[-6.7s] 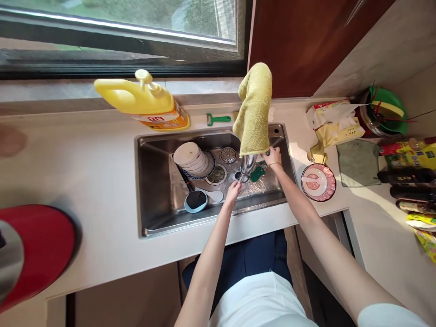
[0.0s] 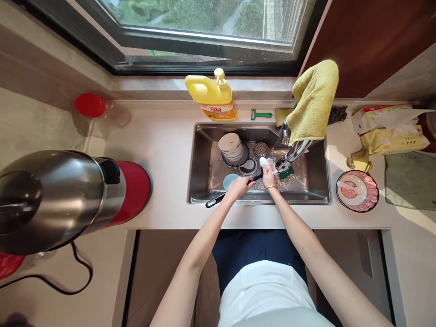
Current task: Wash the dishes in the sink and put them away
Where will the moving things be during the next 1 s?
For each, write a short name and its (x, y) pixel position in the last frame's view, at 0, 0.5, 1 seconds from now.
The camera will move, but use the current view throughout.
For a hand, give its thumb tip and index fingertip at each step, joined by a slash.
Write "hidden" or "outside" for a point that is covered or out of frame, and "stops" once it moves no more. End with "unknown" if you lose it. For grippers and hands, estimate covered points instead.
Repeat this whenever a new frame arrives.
white dishcloth: (264, 163) (268, 166) (272, 168)

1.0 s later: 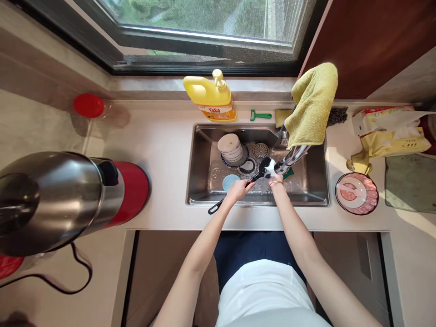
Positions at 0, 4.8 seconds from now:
white dishcloth: (271, 169) (280, 176)
right hand: (273, 166)/(271, 166) (282, 159)/(275, 166)

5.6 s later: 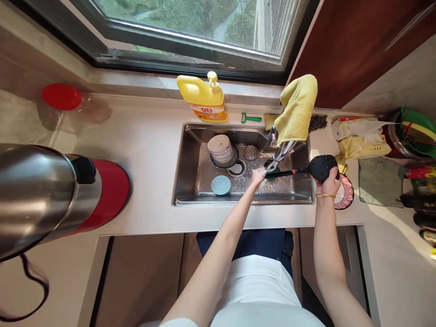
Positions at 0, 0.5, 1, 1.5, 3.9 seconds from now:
black long-handled spatula: (296, 172) (273, 176) (254, 180) (252, 180) (236, 181)
white dishcloth: (337, 175) (295, 177) (265, 174) (250, 180) (262, 169)
left hand: (265, 170)/(267, 172) (261, 182)/(252, 184) (251, 184)/(245, 184) (247, 185)/(243, 184) (218, 183)/(217, 195)
right hand: (337, 165)/(331, 164) (304, 170)/(298, 172) (267, 181)/(263, 176) (252, 185)/(244, 184) (260, 168)/(264, 170)

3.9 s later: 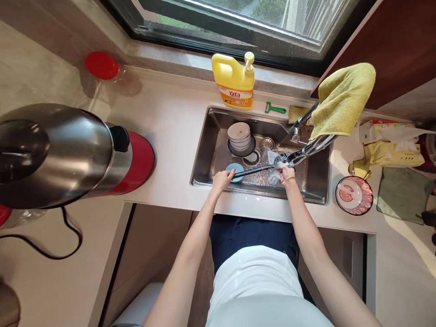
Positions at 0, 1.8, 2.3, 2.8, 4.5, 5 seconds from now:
black long-handled spatula: (252, 170) (247, 171) (257, 172) (251, 173) (379, 161) (422, 160)
white dishcloth: (280, 163) (272, 171) stops
left hand: (235, 170)/(233, 181) (241, 174)/(231, 175) (250, 172)/(243, 176) (246, 173)/(237, 176) (336, 195)/(330, 195) (400, 189)/(394, 192)

